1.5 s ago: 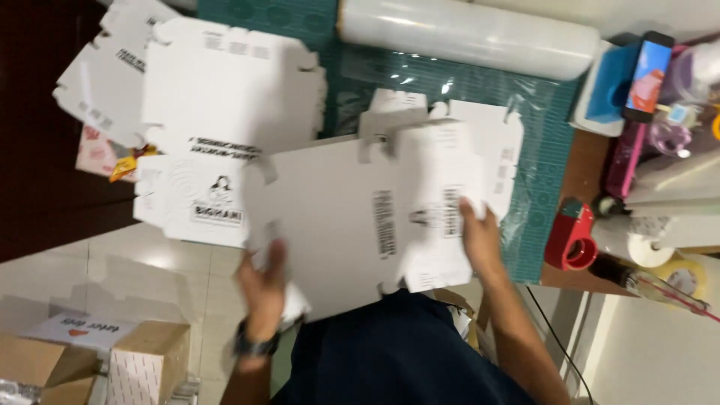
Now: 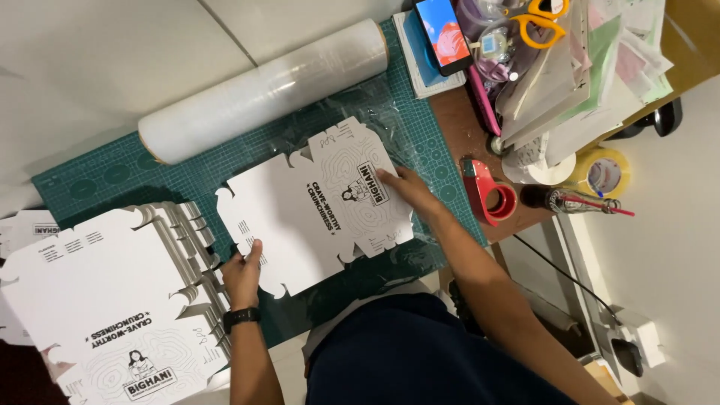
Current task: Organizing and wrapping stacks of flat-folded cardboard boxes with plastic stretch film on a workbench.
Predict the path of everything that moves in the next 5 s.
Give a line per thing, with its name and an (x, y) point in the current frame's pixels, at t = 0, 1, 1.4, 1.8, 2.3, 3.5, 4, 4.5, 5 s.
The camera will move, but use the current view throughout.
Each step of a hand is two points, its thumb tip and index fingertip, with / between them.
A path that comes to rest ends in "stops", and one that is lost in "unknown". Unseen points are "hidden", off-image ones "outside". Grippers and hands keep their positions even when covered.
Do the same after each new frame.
bundle of flat white printed boxes: (110, 315) (110, 315) (110, 315) (110, 315) (110, 315) (110, 315) (110, 315) (109, 323) (94, 346)
left hand: (260, 246)/(252, 256) (265, 242)/(254, 251) (266, 240)/(253, 248) (264, 241)/(258, 251) (254, 239)/(251, 245) (260, 243)/(257, 248) (273, 362)/(264, 354) outside/(172, 393) outside/(156, 397)
right hand: (363, 172)/(377, 175) (373, 175)/(382, 175) (372, 176)/(383, 176) (383, 172)/(399, 169) (376, 174)/(391, 169) (385, 176)/(391, 176) (277, 234)/(267, 221) (159, 277)/(192, 241) (132, 308)/(156, 300)

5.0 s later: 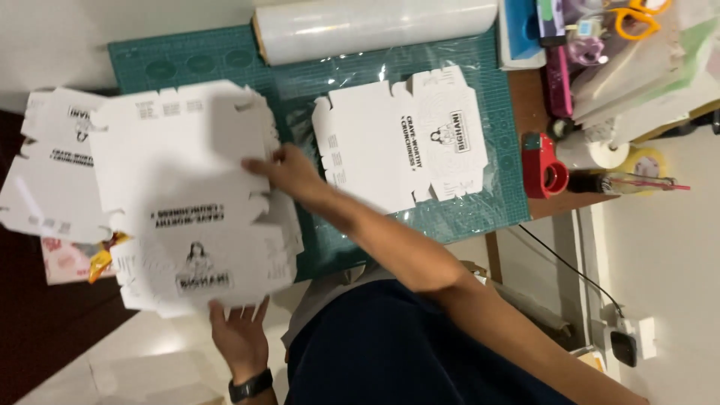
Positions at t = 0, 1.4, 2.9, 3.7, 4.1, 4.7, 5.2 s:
bundle of flat white printed boxes: (189, 200) (255, 251) (420, 134) (431, 129) (428, 133) (438, 128) (436, 126)
left hand: (210, 301)/(216, 285) (204, 341)/(205, 355) (332, 160)/(318, 179) (349, 150)/(328, 164) (344, 157)/(321, 176) (345, 144)/(336, 176) (340, 145)/(325, 171)
right hand: (246, 165)/(257, 172) (321, 179)/(335, 164) (486, 114)/(480, 124) (485, 116)/(480, 126) (487, 116)/(490, 120) (493, 103)/(480, 121) (482, 107)/(473, 117)

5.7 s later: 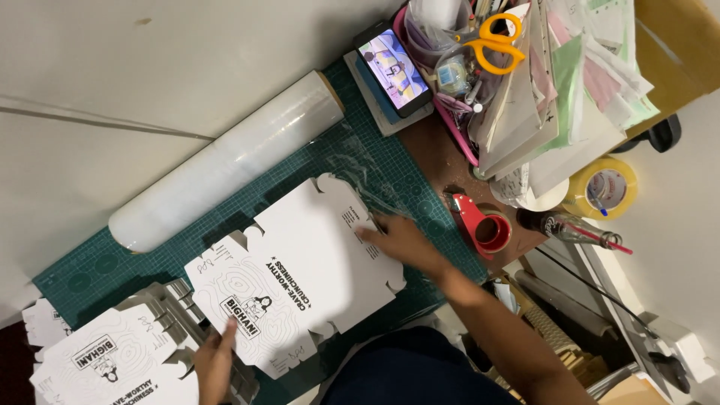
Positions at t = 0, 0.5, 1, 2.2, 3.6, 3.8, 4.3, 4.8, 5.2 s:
bundle of flat white printed boxes: (295, 275) (298, 276) (308, 259) (361, 192) (361, 192) (361, 192) (361, 192) hidden hidden
bundle of flat white printed boxes: (126, 382) (126, 382) (126, 382) (134, 393) outside outside (190, 387) (286, 284) (282, 286)
left hand: (235, 318)/(229, 343) (233, 317)/(233, 346) (240, 312)/(243, 323) outside outside outside outside (210, 339)/(205, 329) (187, 338)/(196, 359)
right hand: (355, 231)/(367, 221) (357, 238)/(370, 225) (363, 243)/(374, 241) (102, 336)/(111, 351) (97, 373)/(162, 327) (96, 402)/(149, 351) (254, 356)/(275, 317) (371, 273)/(382, 268) (366, 274)/(377, 267)

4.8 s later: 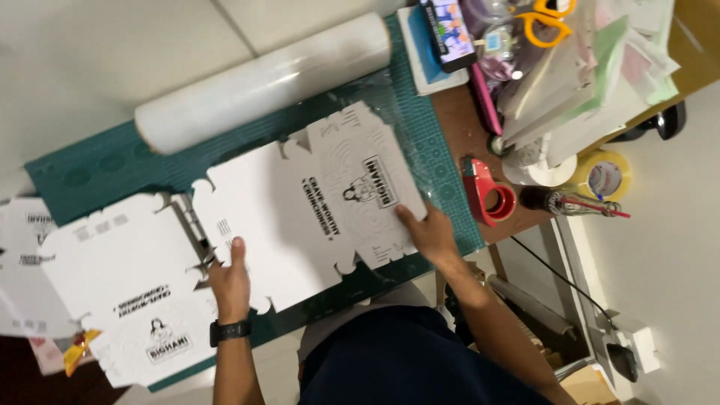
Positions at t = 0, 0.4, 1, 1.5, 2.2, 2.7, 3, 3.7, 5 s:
bundle of flat white printed boxes: (309, 210) (312, 205) (306, 211) (310, 208) (311, 207) (311, 207) (310, 207) (308, 209) (326, 194)
left hand: (234, 241)/(222, 238) (205, 241)/(207, 266) (245, 246)/(240, 257) (254, 242)/(245, 256) (224, 235)/(222, 233) (223, 231)/(219, 228) (223, 230)/(220, 222) (252, 255)/(247, 265) (199, 380)/(194, 379)
right hand: (399, 207)/(404, 211) (398, 203)/(401, 208) (416, 192)/(435, 213) (377, 190)/(401, 181) (389, 173)/(401, 174) (379, 146)/(389, 152) (380, 145)/(390, 152) (383, 190)/(401, 188) (157, 246)/(146, 231)

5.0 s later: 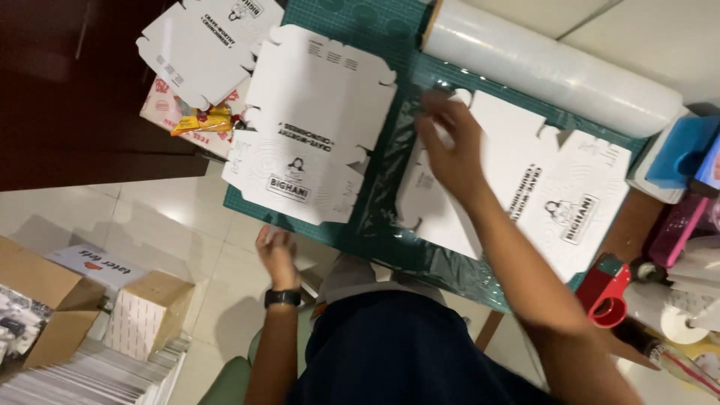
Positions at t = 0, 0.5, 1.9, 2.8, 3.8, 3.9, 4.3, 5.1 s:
bundle of flat white printed boxes: (311, 127) (307, 127) (299, 131) (441, 210) (539, 194) (529, 193) (534, 195) (534, 201)
left hand: (280, 232)/(270, 226) (284, 199)/(285, 196) (277, 199)/(284, 196) (341, 206)/(318, 184) (437, 158)/(419, 157) (442, 168)/(423, 175) (448, 170)/(426, 175) (447, 173)/(428, 178)
right hand: (427, 118)/(431, 100) (333, 43)/(358, 57) (323, 71)/(337, 72) (556, 247)/(557, 240) (614, 237)/(593, 239) (621, 236)/(597, 238) (623, 236)/(597, 238) (630, 252)/(598, 243)

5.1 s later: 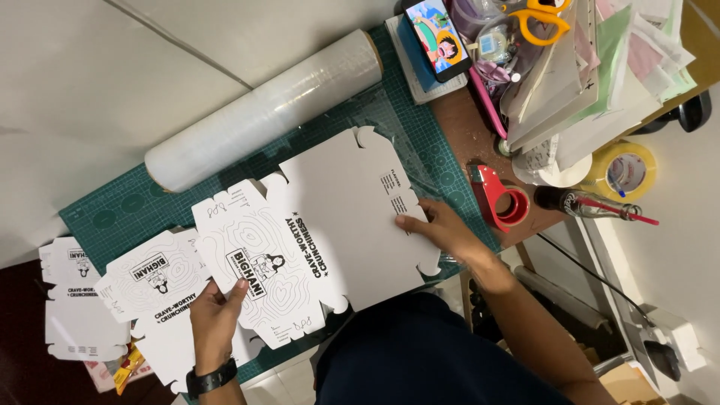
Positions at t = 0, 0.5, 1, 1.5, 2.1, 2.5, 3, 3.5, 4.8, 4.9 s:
left hand: (244, 281)/(229, 306) (244, 281)/(223, 310) (245, 283)/(229, 314) (243, 281)/(224, 313) (232, 270)/(219, 299) (227, 277)/(216, 274) (253, 301)/(248, 308) (261, 305)/(260, 327) (236, 259)/(234, 269) (236, 258)/(236, 270)
right hand: (397, 219)/(392, 216) (395, 212)/(394, 205) (399, 204)/(415, 177) (386, 209)/(394, 195) (395, 193)/(393, 188) (407, 192)/(403, 183) (404, 232)/(401, 222) (406, 232)/(399, 215) (376, 175)/(396, 187) (379, 175)/(398, 185)

